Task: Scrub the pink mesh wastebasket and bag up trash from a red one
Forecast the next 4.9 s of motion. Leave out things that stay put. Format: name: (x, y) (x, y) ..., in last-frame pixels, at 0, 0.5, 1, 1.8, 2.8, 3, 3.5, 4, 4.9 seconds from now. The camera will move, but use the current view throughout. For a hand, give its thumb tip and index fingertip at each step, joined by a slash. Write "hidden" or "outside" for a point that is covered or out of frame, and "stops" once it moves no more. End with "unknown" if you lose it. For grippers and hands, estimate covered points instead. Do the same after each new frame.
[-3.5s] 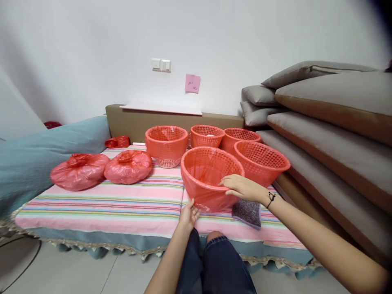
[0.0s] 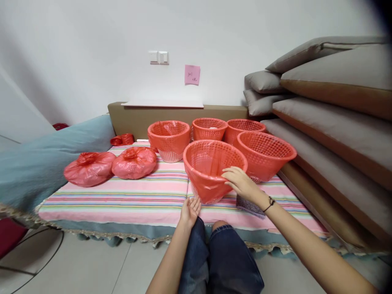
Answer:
left hand: (191, 197)/(193, 197) (198, 186)/(198, 190) (188, 192)/(195, 192) (195, 183)/(200, 185) (203, 188)/(200, 189) (206, 202)/(203, 201) (195, 192)/(184, 181) (199, 204)/(185, 188) (188, 179)/(196, 177)
right hand: (226, 182)/(221, 180) (209, 179)/(210, 178) (241, 171)/(230, 161) (220, 174)/(217, 165) (220, 176)/(217, 175) (218, 184)/(215, 184) (240, 182)/(250, 167) (235, 206)/(235, 204) (226, 228)/(223, 224)

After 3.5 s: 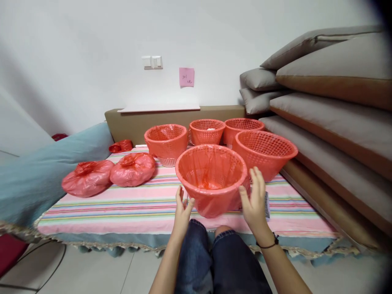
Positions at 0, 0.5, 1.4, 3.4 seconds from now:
left hand: (194, 198)/(182, 187) (200, 210)/(185, 194) (186, 186)/(194, 183) unknown
right hand: (240, 186)/(249, 169) (237, 210)/(237, 208) (229, 234)/(227, 229) (208, 139)/(205, 132)

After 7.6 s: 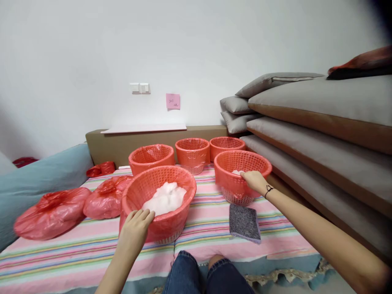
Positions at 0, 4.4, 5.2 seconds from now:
red mesh basket with bag liner: (151, 158) hidden (193, 150)
red mesh basket with white stuffing: (242, 175) (260, 178) (260, 178)

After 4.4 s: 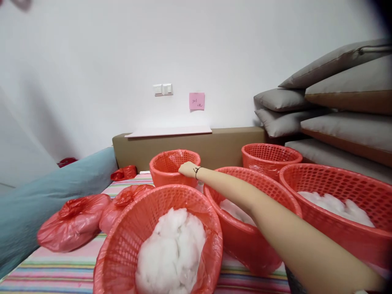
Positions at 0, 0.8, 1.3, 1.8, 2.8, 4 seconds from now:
red mesh basket with white stuffing: hidden hidden (124, 244) (173, 173) (182, 185) (182, 185)
red mesh basket with white stuffing: (252, 216) (252, 216) (250, 212) (253, 246) (192, 227) (186, 230)

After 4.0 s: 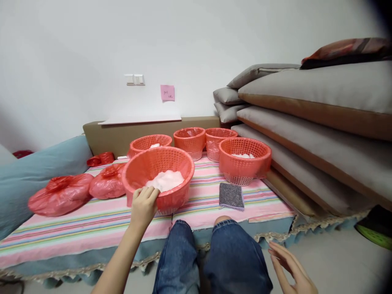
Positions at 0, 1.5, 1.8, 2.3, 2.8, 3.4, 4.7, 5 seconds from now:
red mesh basket with white stuffing: (159, 179) (193, 173) (193, 171) (194, 171) (194, 168) (192, 166) (186, 168) (184, 168)
left hand: (154, 195)/(159, 197) (164, 180)/(168, 181) (169, 181)/(174, 180) (170, 185)/(174, 181) (158, 181)/(172, 172) (182, 169)/(182, 172) (163, 171)/(166, 167) (152, 181)/(159, 181)
right hand: (273, 258)/(268, 247) (213, 173)/(212, 176) (217, 173)/(214, 176) (214, 180)/(211, 179) (220, 181)/(218, 171) (205, 178)/(204, 172) (209, 172)/(206, 173) (204, 174)/(202, 180)

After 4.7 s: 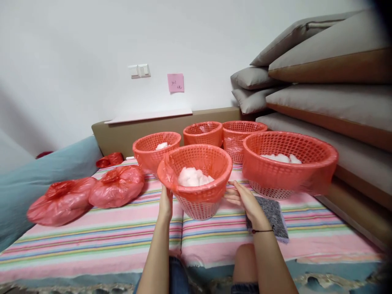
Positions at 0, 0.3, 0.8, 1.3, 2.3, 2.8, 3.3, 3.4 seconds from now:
left hand: (167, 180)/(171, 174) (152, 195)/(162, 194) (156, 198)/(161, 194) (166, 196)/(169, 198) (160, 200)/(161, 208) (161, 202)/(160, 210) (169, 202)/(167, 210) (168, 201)/(166, 209)
right hand: (231, 181)/(227, 182) (224, 184)/(221, 192) (222, 190)/(222, 193) (212, 211)/(216, 215) unknown

